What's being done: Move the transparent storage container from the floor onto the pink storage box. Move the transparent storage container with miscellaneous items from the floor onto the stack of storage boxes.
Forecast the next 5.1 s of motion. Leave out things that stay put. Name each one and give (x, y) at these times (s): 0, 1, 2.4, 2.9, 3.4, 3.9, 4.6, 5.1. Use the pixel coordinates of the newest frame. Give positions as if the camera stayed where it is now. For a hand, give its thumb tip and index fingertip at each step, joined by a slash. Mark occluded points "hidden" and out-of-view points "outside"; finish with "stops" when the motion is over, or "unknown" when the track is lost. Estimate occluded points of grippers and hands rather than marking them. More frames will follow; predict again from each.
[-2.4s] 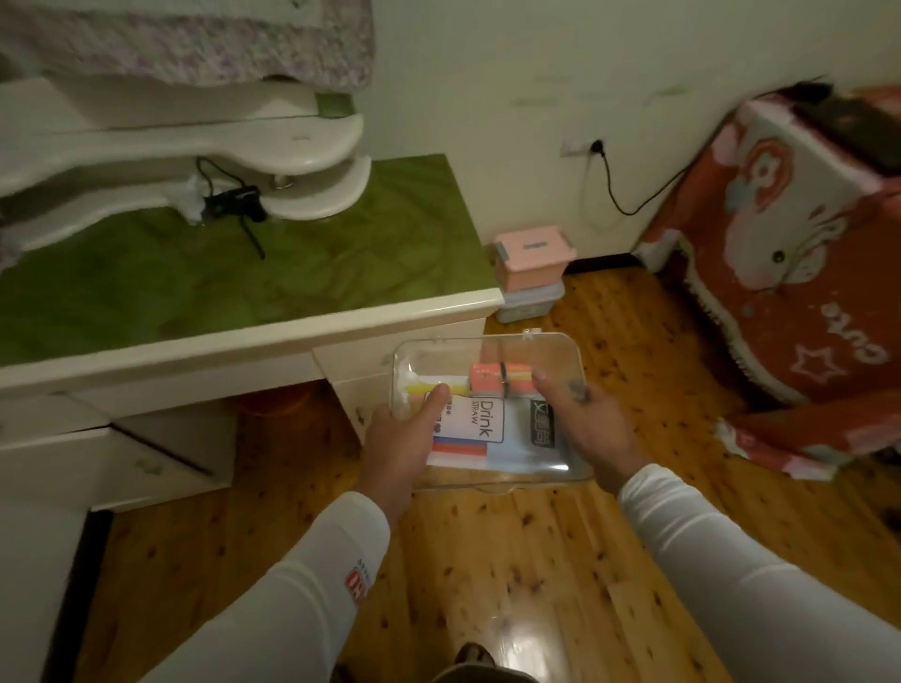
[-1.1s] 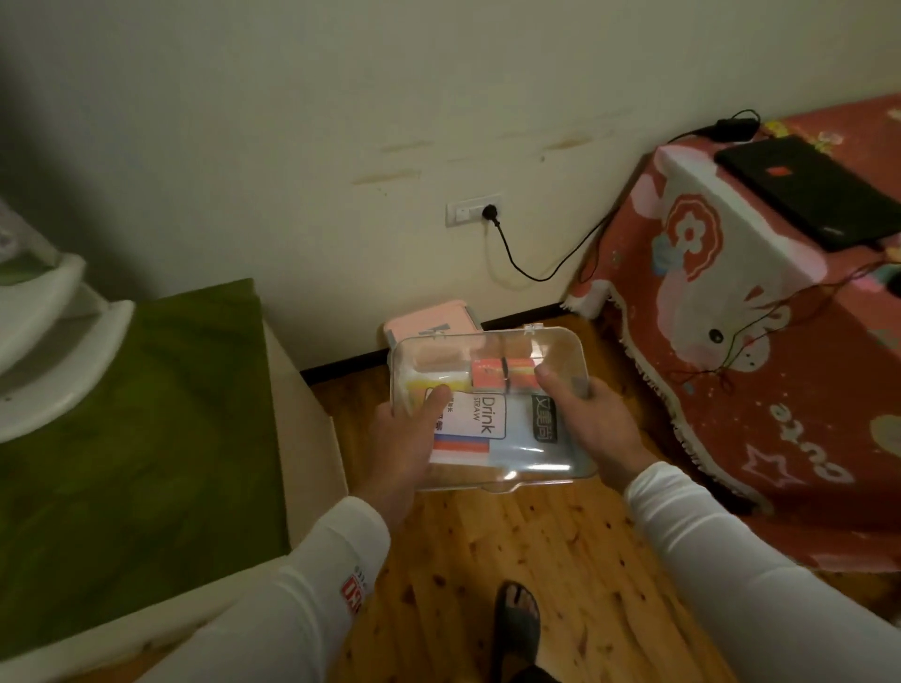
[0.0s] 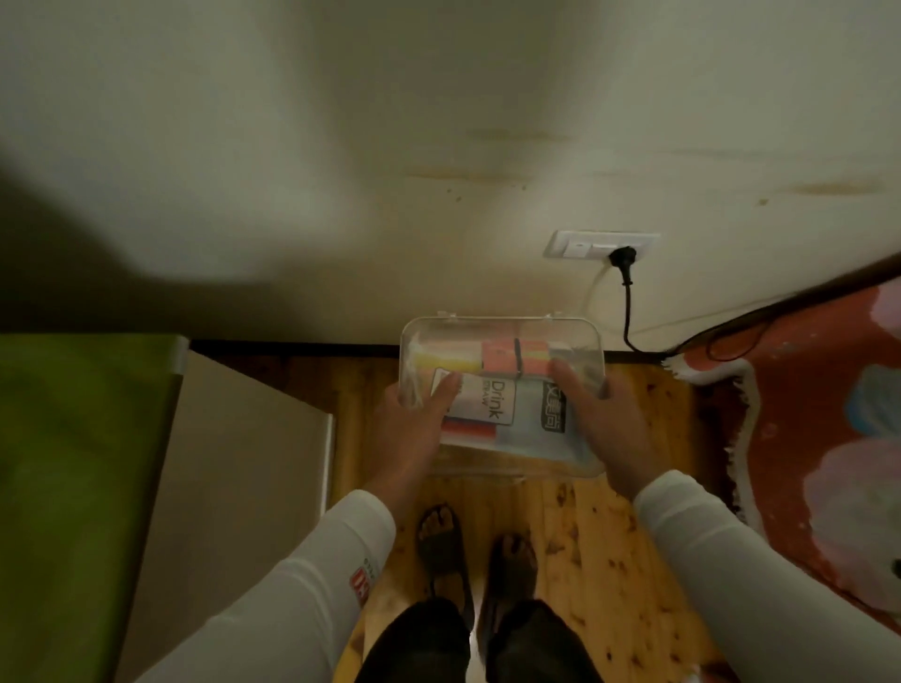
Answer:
clear container with drink straw packet: (503, 396) (480, 358) (482, 369) stops
left hand: (455, 373)/(431, 378) (450, 340)/(427, 348) (451, 354)/(428, 361) (448, 352)/(428, 360) (424, 350)/(406, 356) (404, 357)/(392, 355) (334, 513)/(348, 495) outside
right hand: (552, 362)/(554, 371) (510, 327)/(517, 338) (508, 340)/(520, 347) (507, 339)/(519, 345) (523, 331)/(544, 328) (485, 353)/(499, 337) (422, 466)/(406, 473) outside

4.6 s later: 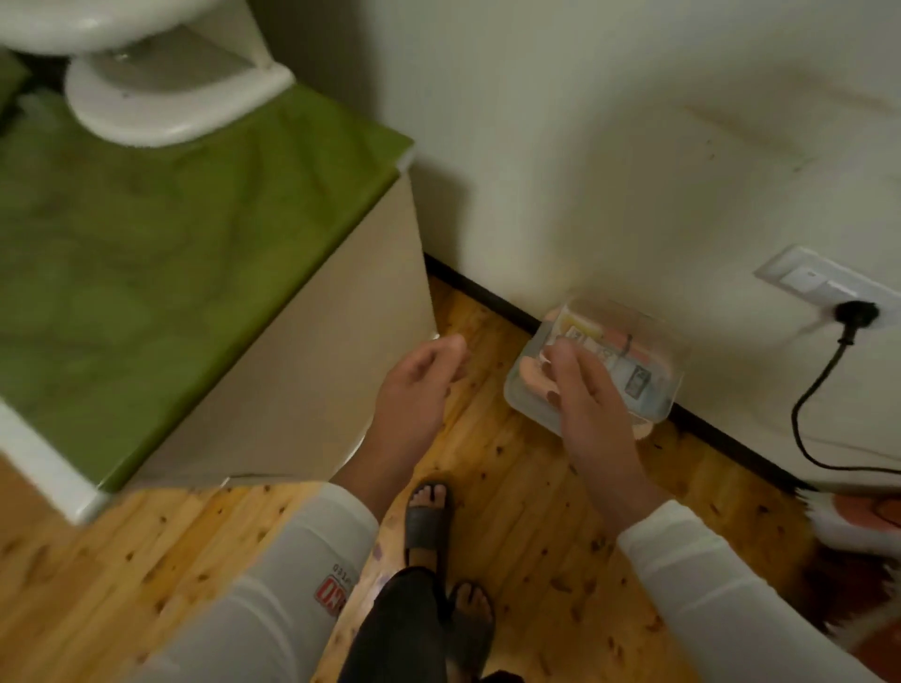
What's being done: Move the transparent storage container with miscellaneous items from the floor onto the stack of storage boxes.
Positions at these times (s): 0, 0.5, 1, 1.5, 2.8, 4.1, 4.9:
left hand: (455, 340)/(468, 340) (112, 462)/(160, 440) outside outside unknown
right hand: (558, 341)/(535, 344) (197, 445)/(242, 383) outside outside unknown

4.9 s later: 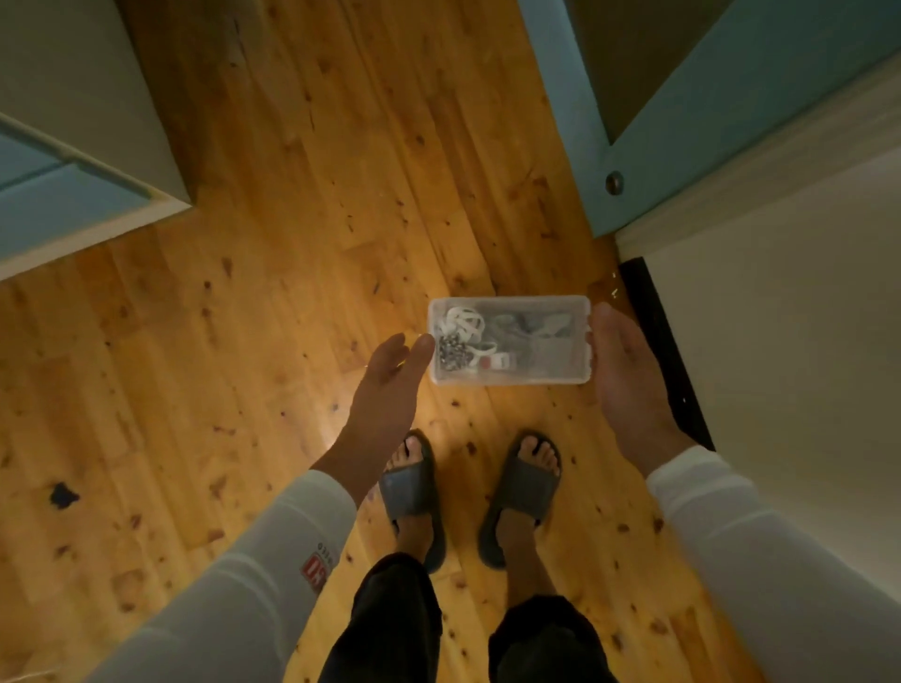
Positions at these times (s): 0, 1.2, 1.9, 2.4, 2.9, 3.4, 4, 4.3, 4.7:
clear container with white cables and grey cloth: (510, 339) (510, 340) (510, 340) (509, 350) (523, 340) (558, 392) outside outside outside
left hand: (422, 336)/(403, 327) (469, 336)/(420, 315) (464, 333)/(435, 321) (459, 339)/(426, 332) (448, 328)/(409, 298) (447, 346)/(376, 265) outside/(725, 543) outside unknown
right hand: (601, 306)/(573, 318) (543, 325)/(590, 321) (546, 326)/(576, 325) (554, 332)/(586, 330) (589, 323)/(625, 320) (690, 407)/(716, 417) outside outside unknown

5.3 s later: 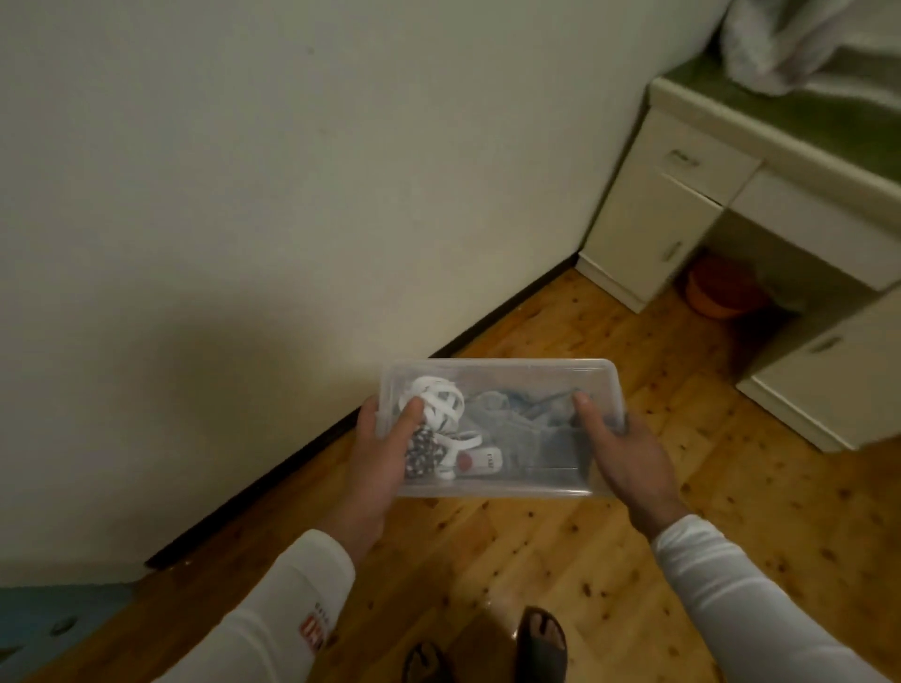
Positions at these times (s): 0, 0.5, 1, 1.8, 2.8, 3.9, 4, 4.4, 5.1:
clear container with white cables and grey cloth: (503, 427) (823, 513) outside outside outside outside outside outside outside
left hand: (416, 396)/(389, 383) (747, 443)/(700, 415) outside outside outside outside outside outside outside
right hand: (583, 395)/(588, 402) outside outside outside outside outside outside outside outside

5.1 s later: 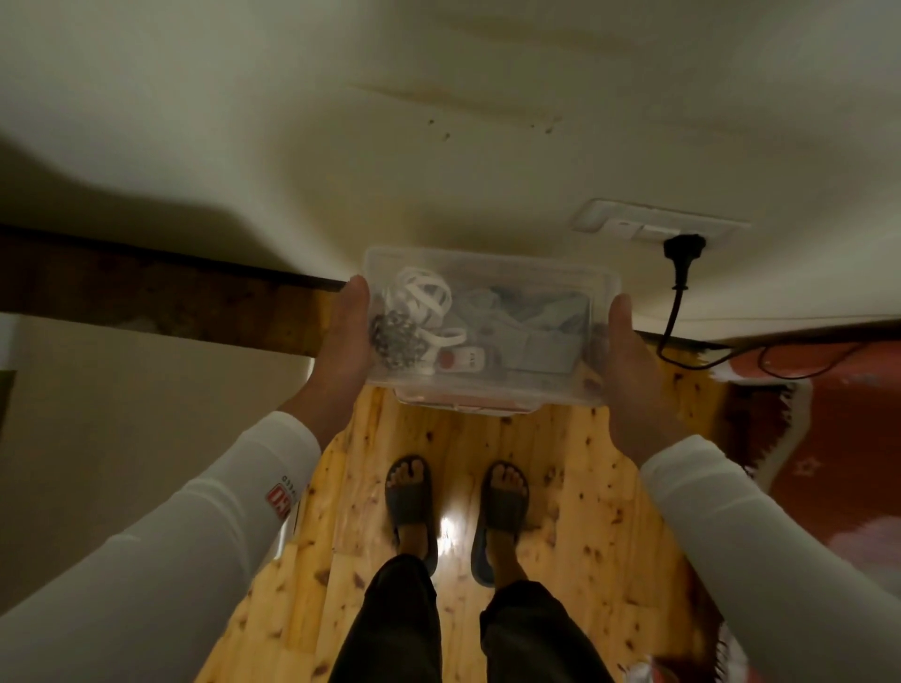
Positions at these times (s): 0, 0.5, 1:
left hand: (353, 278)/(372, 278) (362, 279)/(341, 278) (358, 286)/(334, 284)

